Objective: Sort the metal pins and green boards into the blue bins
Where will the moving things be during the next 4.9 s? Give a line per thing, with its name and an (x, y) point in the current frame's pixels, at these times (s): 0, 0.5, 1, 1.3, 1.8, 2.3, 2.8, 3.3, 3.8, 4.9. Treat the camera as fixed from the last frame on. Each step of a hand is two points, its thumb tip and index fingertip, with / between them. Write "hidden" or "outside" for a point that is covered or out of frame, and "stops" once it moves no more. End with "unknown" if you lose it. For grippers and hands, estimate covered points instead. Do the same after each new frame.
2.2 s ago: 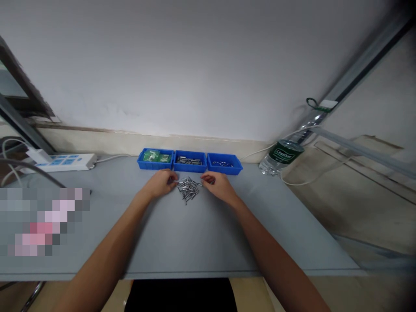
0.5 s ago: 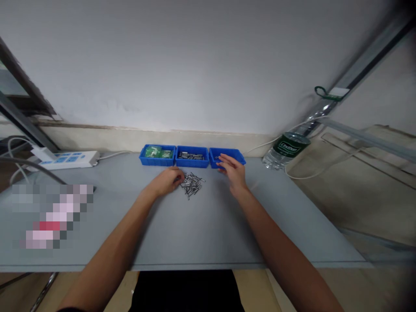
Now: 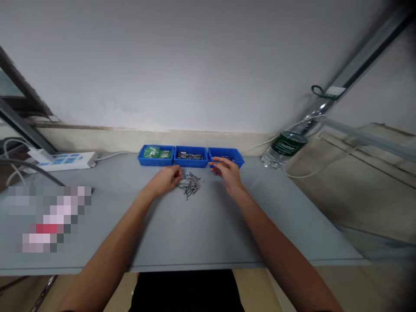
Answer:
metal pin: (181, 179) (193, 177) hidden hidden hidden hidden hidden hidden hidden hidden
metal pin: hidden hidden hidden hidden (187, 173) (197, 172) hidden hidden hidden hidden
metal pin: hidden hidden hidden hidden hidden hidden hidden (182, 176) (192, 175) hidden
left hand: (180, 177)/(181, 178) (191, 179)/(189, 179) (183, 178)/(186, 176) (178, 178)/(186, 176) (185, 173)/(189, 169) (187, 175)/(191, 170) (179, 180)/(188, 179) (177, 177)/(182, 177) (186, 176)/(188, 174) (177, 177)/(186, 175)
right hand: (212, 162)/(212, 159) (194, 180)/(192, 176) (218, 160)/(218, 154) (217, 161)/(216, 157) (205, 167)/(204, 164) (199, 170)/(198, 169) (218, 159)/(218, 154) (213, 161)/(213, 158) (196, 175)/(194, 171) (217, 160)/(217, 155)

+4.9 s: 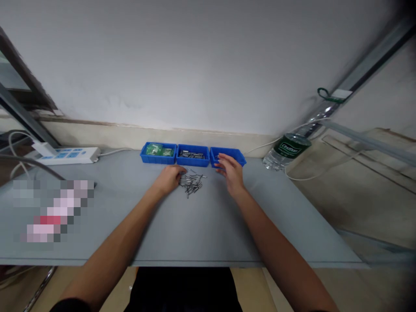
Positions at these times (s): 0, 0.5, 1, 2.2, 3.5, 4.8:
metal pin: hidden (195, 168) (204, 171) hidden hidden hidden
left hand: (178, 175)/(187, 173) (192, 173)/(194, 166) (192, 175)/(192, 168) (188, 175)/(190, 176) (181, 178)/(182, 180) (184, 180)/(195, 179)
right hand: (219, 160)/(219, 155) (203, 169)/(201, 165) (204, 167)/(202, 168) (201, 172)/(200, 169) (218, 159)/(217, 156) (217, 160)/(216, 156)

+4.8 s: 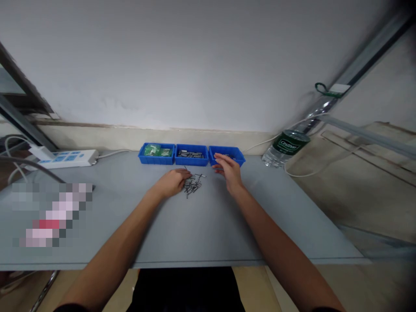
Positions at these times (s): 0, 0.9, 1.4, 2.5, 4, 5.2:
left hand: (183, 180)/(194, 178) (184, 175)/(190, 175) (189, 171)/(190, 168) (179, 176)/(188, 172) (190, 174)/(192, 168) (186, 170)/(186, 172)
right hand: (215, 159)/(215, 155) (212, 161)/(211, 158) (199, 173)/(197, 169) (215, 161)/(216, 154) (196, 176)/(194, 172) (205, 167)/(202, 162)

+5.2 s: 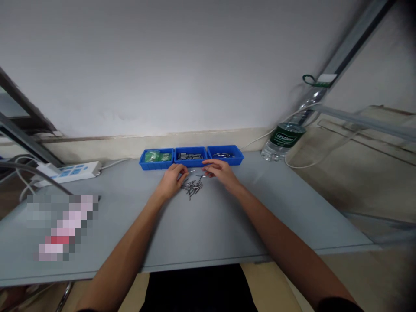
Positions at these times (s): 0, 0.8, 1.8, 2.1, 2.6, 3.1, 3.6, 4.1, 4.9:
metal pin: (188, 173) (199, 171) hidden hidden hidden hidden hidden hidden hidden
metal pin: hidden hidden hidden hidden (204, 177) (204, 175) (198, 174) (195, 174) hidden
left hand: (187, 173)/(187, 174) (186, 179)/(187, 179) (192, 176)/(188, 176) (191, 176)/(187, 176) (187, 177)/(188, 177) (187, 177)/(188, 178) (189, 178)/(192, 175) (191, 174)/(192, 175) (182, 181)/(190, 181)
right hand: (204, 168)/(202, 163) (201, 170)/(199, 168) (199, 175)/(195, 171) (199, 174)/(195, 172) (214, 162)/(213, 155) (207, 179)/(200, 173) (202, 174)/(202, 170) (199, 176)/(198, 171) (213, 158)/(212, 152)

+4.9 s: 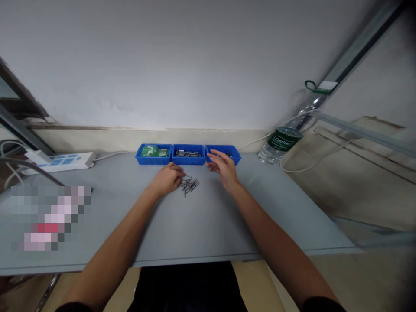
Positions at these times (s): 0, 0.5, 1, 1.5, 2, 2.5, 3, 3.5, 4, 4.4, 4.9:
metal pin: hidden (182, 173) (191, 173) hidden hidden hidden hidden hidden hidden hidden hidden
metal pin: hidden hidden hidden hidden (180, 176) (190, 173) hidden hidden hidden hidden hidden
metal pin: hidden hidden hidden hidden hidden hidden hidden (179, 182) (178, 179) (186, 173) (192, 175)
left hand: (179, 177)/(186, 178) (177, 173)/(178, 175) (186, 174)/(187, 175) (177, 182)/(179, 185) (178, 177)/(180, 178) (185, 173)/(186, 173) (176, 185)/(177, 185) (174, 186)/(175, 187) (173, 183)/(176, 184) (185, 175)/(184, 171) (185, 177)/(186, 173)
right hand: (210, 156)/(210, 151) (204, 162)/(203, 157) (193, 175)/(191, 171) (207, 161)/(206, 156) (202, 164)/(200, 161) (193, 176)/(191, 170) (204, 163)/(202, 160) (207, 162)/(205, 156) (205, 163)/(203, 159) (197, 170)/(196, 167) (195, 174)/(192, 171)

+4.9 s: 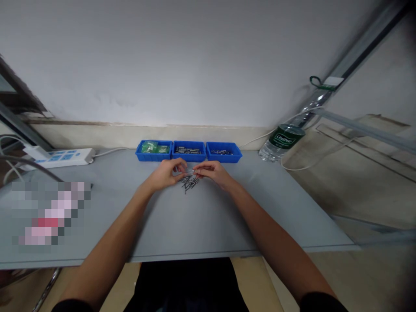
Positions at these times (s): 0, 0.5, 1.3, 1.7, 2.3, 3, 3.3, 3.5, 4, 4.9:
metal pin: hidden hidden hidden hidden (185, 170) (196, 167) hidden hidden hidden hidden
left hand: (185, 174)/(186, 170) (179, 178)/(179, 180) (185, 173)/(186, 173) (182, 175)/(184, 177) (184, 169)/(184, 170) (186, 173)/(185, 174) (180, 177)/(182, 179) (177, 175)/(179, 178) (184, 173)/(181, 174) (180, 181)/(182, 183)
right hand: (195, 171)/(192, 168) (214, 157)/(214, 149) (194, 172)/(191, 170) (210, 158)/(208, 152) (204, 162)/(202, 158) (199, 165)/(196, 163) (218, 155)/(216, 149) (218, 155)/(216, 150) (198, 167)/(195, 164) (215, 153)/(215, 149)

